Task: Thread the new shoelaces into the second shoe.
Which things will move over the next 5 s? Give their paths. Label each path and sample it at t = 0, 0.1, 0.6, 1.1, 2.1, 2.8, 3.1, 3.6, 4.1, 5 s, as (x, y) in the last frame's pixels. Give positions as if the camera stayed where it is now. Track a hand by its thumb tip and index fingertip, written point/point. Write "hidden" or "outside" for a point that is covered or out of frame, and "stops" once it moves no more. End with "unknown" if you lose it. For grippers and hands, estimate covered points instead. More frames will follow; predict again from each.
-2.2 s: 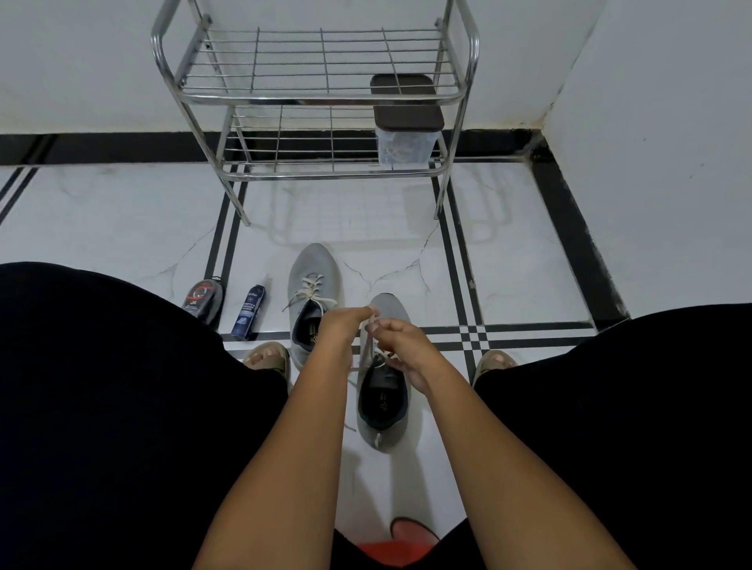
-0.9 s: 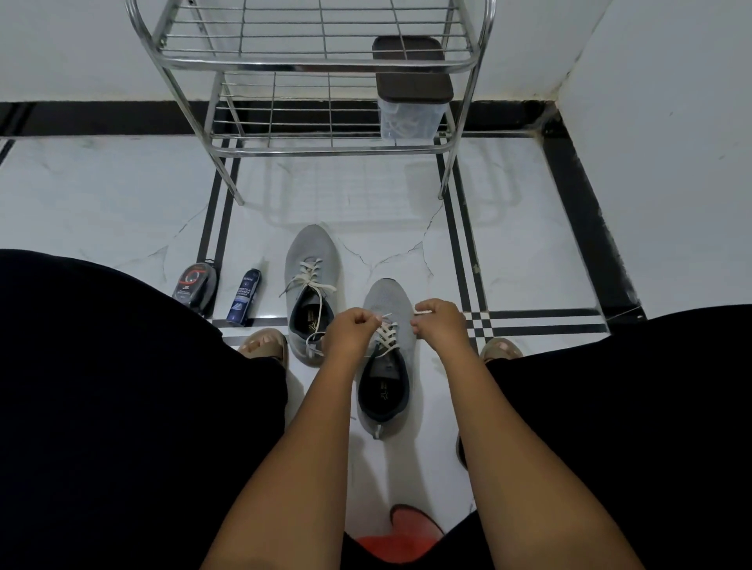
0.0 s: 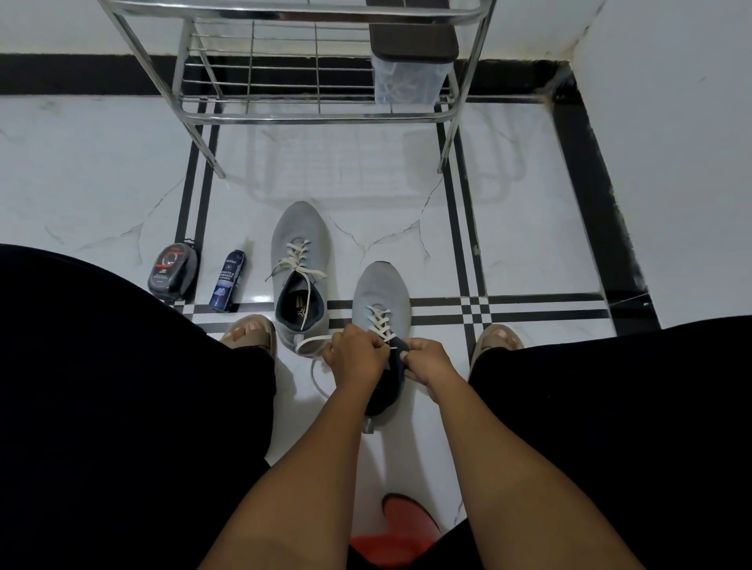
grey sneaker: (383, 331) (384, 331) (382, 337) (380, 343) stops
white shoelace: (378, 326) (379, 325) (378, 332) (380, 329) (380, 329) (382, 332) (383, 342) (382, 342) (383, 340) (381, 331)
left hand: (383, 342)/(382, 344) (385, 341)/(384, 342) (366, 361)/(343, 348) (356, 364)/(327, 349) (354, 345)/(355, 348) (381, 265)/(366, 296) (386, 221)/(368, 249) (390, 231)/(362, 195) (373, 227)/(351, 205) (362, 349)/(356, 363)
right hand: (403, 362)/(389, 347) (402, 362)/(388, 348) (408, 355)/(399, 349) (457, 298)/(453, 289) (407, 345)/(403, 351) (417, 242)/(408, 242) (410, 206)/(407, 205) (408, 211)/(408, 212) (434, 211)/(430, 210) (397, 365)/(399, 362)

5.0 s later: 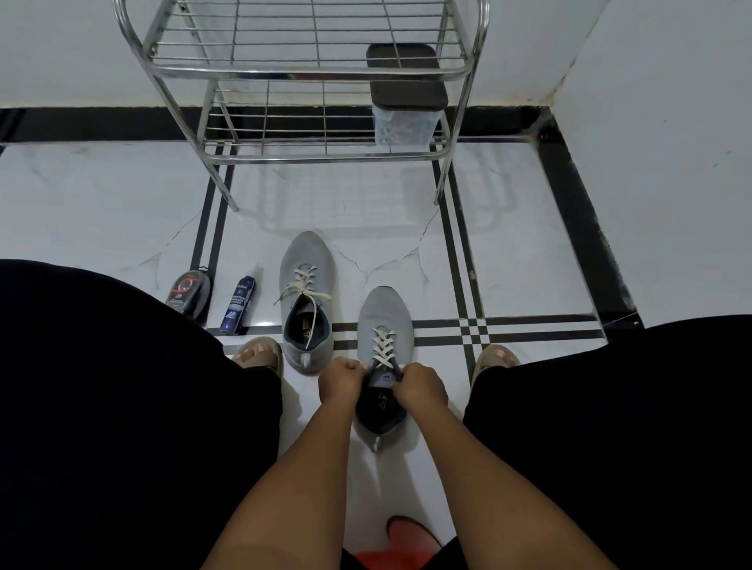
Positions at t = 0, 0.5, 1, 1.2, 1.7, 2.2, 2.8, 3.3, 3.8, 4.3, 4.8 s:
left hand: (365, 367)/(360, 379) (361, 362)/(361, 374) (363, 362)/(361, 374) (359, 364)/(361, 372) (363, 301)/(361, 277) (393, 248)/(388, 238) (398, 246)/(370, 209) (400, 248)/(376, 226) (400, 253)/(401, 252) (398, 251)/(400, 252) (363, 237)/(364, 238)
right hand: (399, 382)/(402, 380) (395, 368)/(404, 369) (375, 375)/(376, 385) (376, 377)/(376, 389) (418, 291)/(408, 265) (403, 231)/(404, 228) (400, 237)/(403, 232) (404, 231)/(401, 232) (412, 220)/(408, 217) (413, 223)/(408, 223) (397, 298)/(388, 297)

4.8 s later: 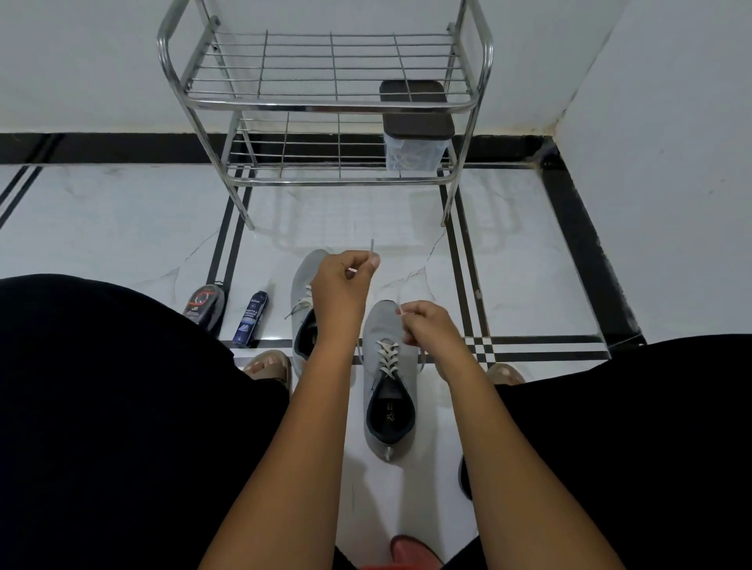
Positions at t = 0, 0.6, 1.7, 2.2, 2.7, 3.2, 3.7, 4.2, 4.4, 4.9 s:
left hand: (374, 255)/(375, 256) (408, 263)/(408, 262) (400, 311)/(399, 323) (371, 301)/(379, 300) (300, 387)/(289, 399) (370, 373)/(374, 373) (369, 348)/(393, 357) (379, 357)/(386, 357) (384, 362)/(387, 352) (380, 357)/(377, 353)
right hand: (404, 314)/(396, 312) (377, 302)/(379, 319) (404, 304)/(406, 305) (406, 294)/(401, 294) (457, 367)/(470, 362) (399, 376)/(401, 379) (410, 346)/(391, 357) (404, 351)/(397, 354) (398, 358)/(391, 350) (397, 360)/(400, 351)

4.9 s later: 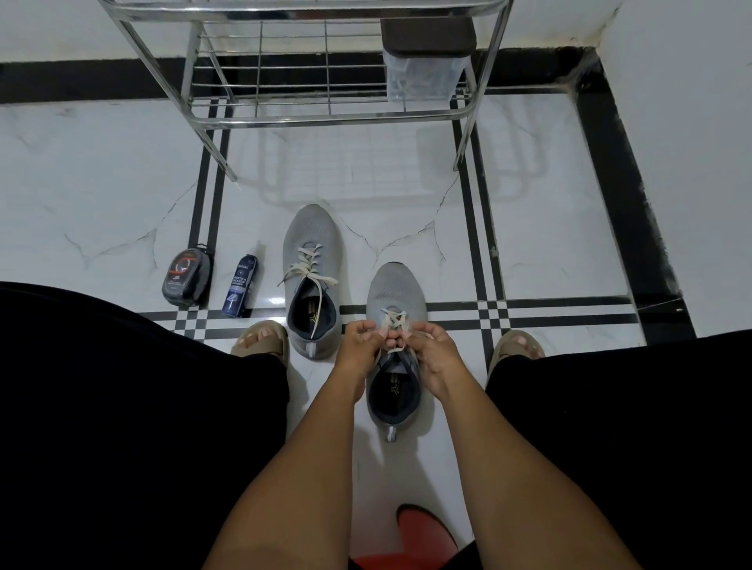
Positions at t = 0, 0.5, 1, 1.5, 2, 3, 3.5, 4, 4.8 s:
grey sneaker: (395, 351) (395, 351) (395, 351) (395, 351) (395, 351) (395, 351) (390, 346) (391, 349) (371, 281)
white shoelace: (395, 329) (396, 328) (397, 336) (391, 335) (390, 337) (392, 340) (391, 339) (387, 334) (369, 271)
left hand: (383, 330)/(380, 326) (393, 331)/(396, 334) (391, 345)/(392, 337) (384, 346)/(375, 328) (382, 346)/(403, 343) (370, 344)/(375, 345) (358, 351)/(357, 347) (342, 323)/(351, 346) (297, 321)/(285, 332)
right hand: (402, 335)/(406, 325) (399, 328)/(397, 326) (399, 327)/(389, 327) (394, 344)/(395, 345) (408, 347)/(404, 334) (414, 334)/(404, 339) (418, 338)/(424, 339) (399, 343)/(417, 349) (365, 325)/(381, 327)

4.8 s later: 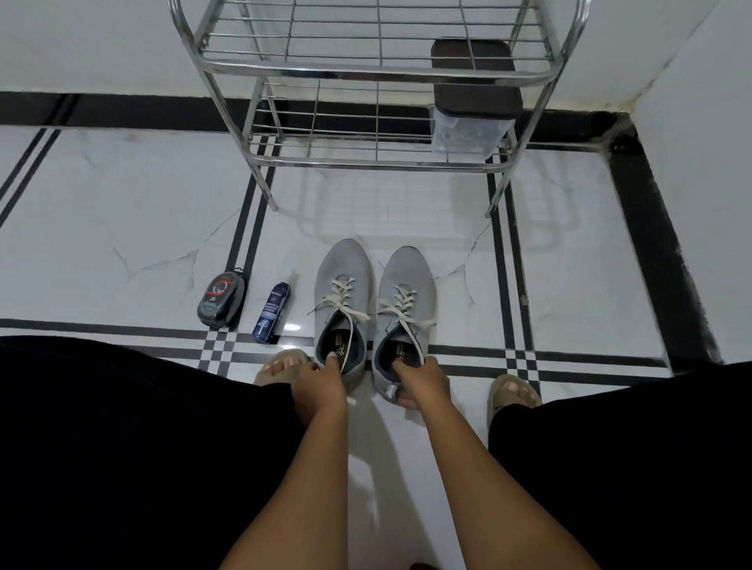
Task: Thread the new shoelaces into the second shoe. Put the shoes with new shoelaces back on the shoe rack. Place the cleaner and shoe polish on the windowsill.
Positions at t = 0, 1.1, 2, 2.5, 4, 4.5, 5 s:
grey sneaker: (403, 320) (356, 215) (345, 4) outside outside stops
grey sneaker: (342, 310) (254, 202) outside outside outside stops
white shoelace: (402, 310) (355, 159) outside outside hidden hidden outside
grey shoe polish case: (221, 299) (221, 299) hidden hidden (231, 293) (235, 286) (306, 48)
blue spray bottle: (271, 310) (271, 310) (271, 310) (271, 310) (271, 310) (284, 280) (381, 88)
left hand: (328, 354)/(314, 363) (208, 273)/(225, 296) outside outside (226, 301)/(209, 291) (238, 296)/(213, 290) (305, 89)/(271, 48)
right hand: (394, 364)/(409, 367) (376, 271)/(375, 277) outside outside (272, 301)/(293, 313) (279, 271)/(294, 276) (365, 93)/(386, 77)

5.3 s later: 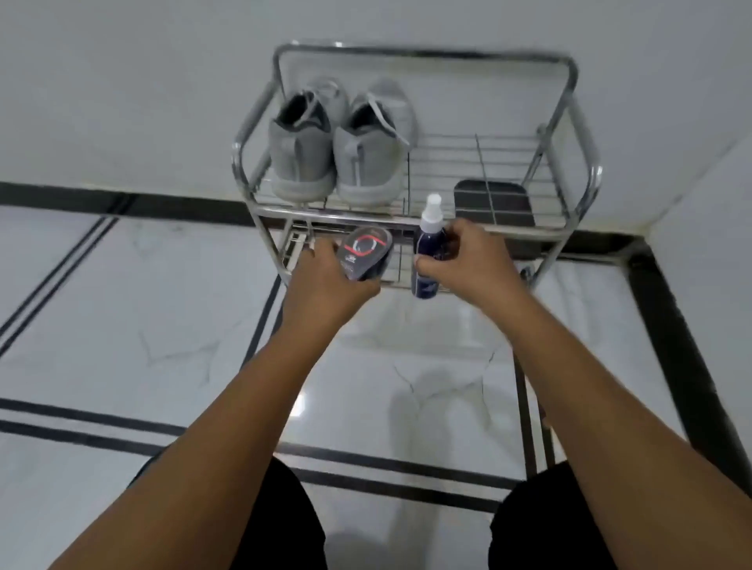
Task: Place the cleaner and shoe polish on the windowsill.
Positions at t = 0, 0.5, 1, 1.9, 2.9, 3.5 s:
grey shoe polish case: (364, 251) (329, 241) hidden outside outside outside
blue spray bottle: (429, 249) (439, 211) hidden outside outside outside
left hand: (380, 282)/(344, 253) (352, 266)/(308, 237) unknown
right hand: (416, 261)/(431, 239) (429, 237)/(439, 208) unknown

